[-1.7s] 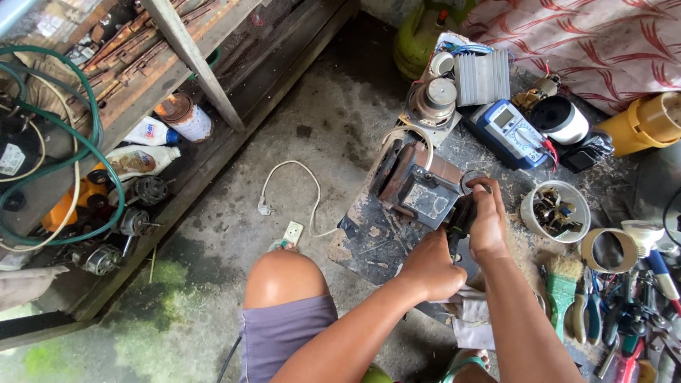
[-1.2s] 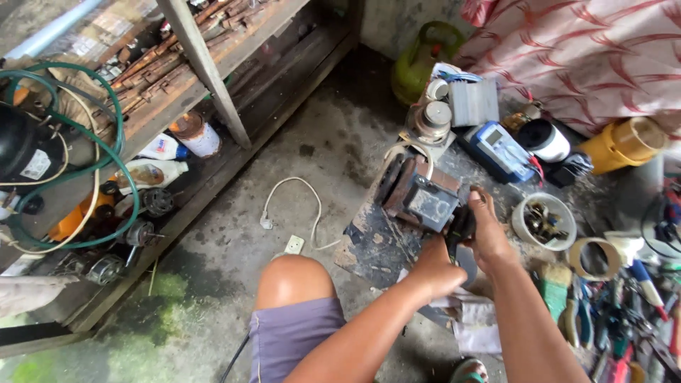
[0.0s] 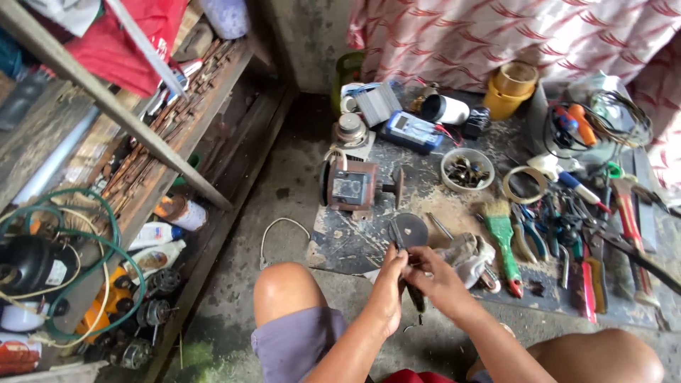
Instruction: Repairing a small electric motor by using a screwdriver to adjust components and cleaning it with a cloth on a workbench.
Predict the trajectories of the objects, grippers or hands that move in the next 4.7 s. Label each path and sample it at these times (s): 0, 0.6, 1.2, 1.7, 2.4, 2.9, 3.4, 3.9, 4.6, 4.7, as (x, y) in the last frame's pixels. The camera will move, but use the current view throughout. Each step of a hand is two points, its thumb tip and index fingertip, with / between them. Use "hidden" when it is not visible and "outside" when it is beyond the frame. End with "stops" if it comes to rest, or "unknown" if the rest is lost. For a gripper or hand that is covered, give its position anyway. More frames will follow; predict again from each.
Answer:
green and black pliers: (406, 266) (454, 250) (526, 214) (529, 222) stops
left hand: (405, 255)/(398, 244) (437, 293)/(433, 263) (329, 241)/(327, 224) (329, 187)/(319, 172) (331, 188)/(318, 171) (328, 181)/(324, 177) (324, 179)/(329, 178) (323, 184)/(330, 180) (333, 164)/(328, 169) (334, 165)/(333, 167)
right hand: (403, 269)/(405, 251) (454, 274)/(455, 232) (511, 226)/(520, 204) (387, 204)/(396, 187) (397, 196)/(401, 189) (400, 204)/(407, 179) (399, 185)/(405, 163) (397, 184)/(401, 161) (401, 187)/(401, 162) (403, 190)/(400, 162)

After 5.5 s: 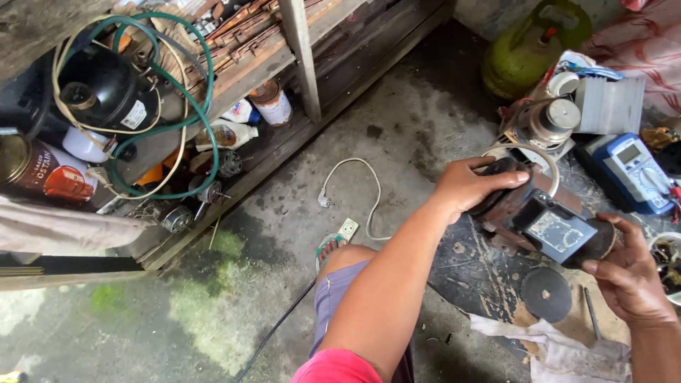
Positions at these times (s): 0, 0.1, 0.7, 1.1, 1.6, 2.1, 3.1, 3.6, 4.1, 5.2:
left hand: (524, 176)/(499, 162) (524, 175)/(500, 161) (454, 131)/(455, 135) (452, 131)/(451, 137) (516, 177)/(497, 166) (515, 167)/(501, 162) (504, 203)/(499, 167) (508, 157)/(491, 143) (497, 209)/(509, 158) (499, 212)/(498, 153)
right hand: (585, 263)/(601, 217) (586, 264)/(603, 219) (624, 253)/(606, 217) (595, 250)/(591, 210) (586, 256)/(597, 210) (588, 260)/(602, 209) (579, 263)/(611, 215) (649, 242)/(620, 231) (586, 262)/(607, 217) (659, 249)/(618, 225)

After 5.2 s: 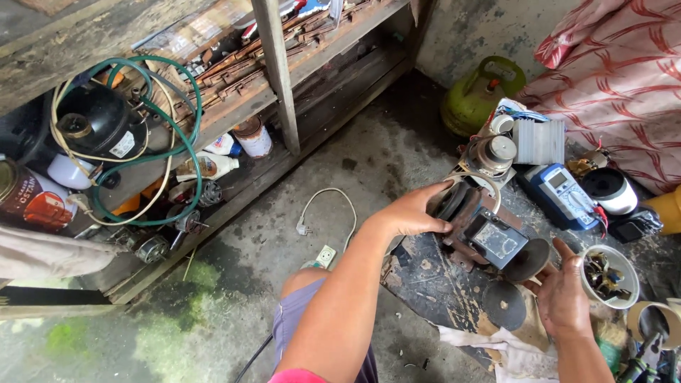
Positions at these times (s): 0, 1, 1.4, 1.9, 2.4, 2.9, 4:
left hand: (454, 228)/(451, 180) (437, 230)/(459, 190) (426, 235)/(457, 185) (415, 240)/(445, 176) (433, 241)/(458, 184) (443, 231)/(453, 193) (448, 155)/(449, 142)
right hand: (582, 256)/(553, 239) (500, 280)/(543, 232) (507, 279)/(547, 228) (588, 269)/(572, 257) (537, 273)/(548, 243) (518, 284)/(546, 242) (578, 264)/(566, 245)

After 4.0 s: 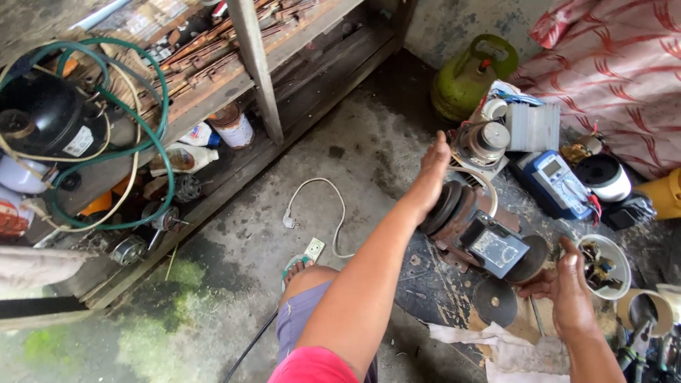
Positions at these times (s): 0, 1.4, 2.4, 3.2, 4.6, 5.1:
left hand: (439, 147)/(439, 132) (466, 175)/(468, 154) (464, 179)/(465, 151) (455, 169)/(467, 164) (437, 159)/(458, 162) (442, 158)/(460, 163)
right hand: (572, 259)/(558, 238) (531, 277)/(540, 239) (534, 274)/(538, 238) (542, 266)/(541, 236) (570, 261)/(539, 249) (578, 265)/(542, 256)

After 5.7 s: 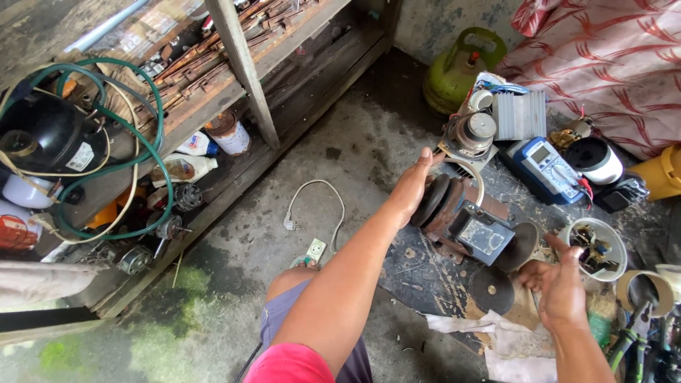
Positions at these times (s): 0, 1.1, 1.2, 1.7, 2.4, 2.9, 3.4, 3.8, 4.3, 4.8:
small rusty electric motor: (470, 223) (471, 223) (471, 223) (470, 222) (470, 223) (470, 222) (477, 223) (478, 229) (477, 229) (495, 248)
red and white striped screwdriver: hidden hidden hidden hidden hidden hidden hidden outside outside (572, 378)
dirty white cloth: (513, 344) (513, 344) (513, 344) (513, 344) (513, 344) (513, 344) (513, 344) (513, 344) (513, 344) (527, 345)
left hand: (427, 149)/(446, 152) (447, 169)/(444, 151) (448, 170)/(444, 152) (449, 167)/(444, 154) (449, 171)/(449, 169) (442, 180)/(443, 170) (433, 186)/(427, 192) (433, 232)/(448, 182) (457, 235)/(436, 196) (493, 274)/(433, 259)
right hand: (581, 247)/(549, 234) (559, 247)/(535, 232) (557, 246)/(535, 232) (567, 246)/(541, 232) (519, 259)/(529, 224) (530, 249)/(528, 231) (547, 224)/(526, 230) (562, 246)/(548, 238) (636, 377)/(636, 365) outside/(585, 362)

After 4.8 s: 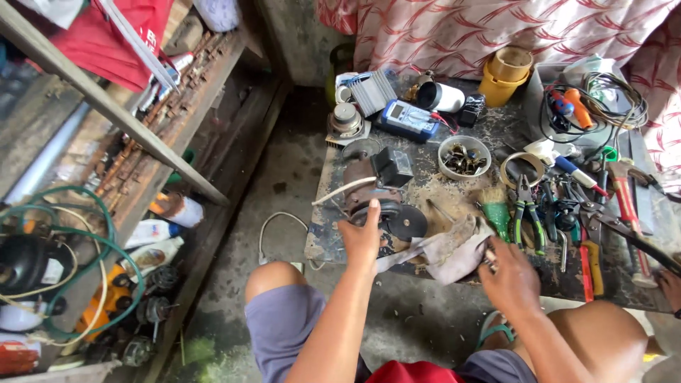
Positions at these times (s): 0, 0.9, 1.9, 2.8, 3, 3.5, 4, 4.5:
red and white striped screwdriver: (490, 256) (445, 259) (393, 285) (392, 288) (392, 286) (394, 282) (397, 278) (404, 279)
dirty white cloth: (452, 250) (477, 240) stops
left hand: (373, 203)/(344, 218) (387, 235)/(400, 232) (385, 231)/(390, 227) (385, 232)/(388, 227) (385, 232)/(388, 227) (371, 209)/(369, 222) (369, 207)/(369, 215) (347, 179)/(345, 210)
right hand: (485, 266)/(494, 239) (466, 284)/(470, 263) (402, 312)/(394, 300) (404, 313)/(391, 303) (404, 312)/(391, 303) (411, 301)/(396, 305) (396, 296)/(393, 297) (408, 290)/(403, 295)

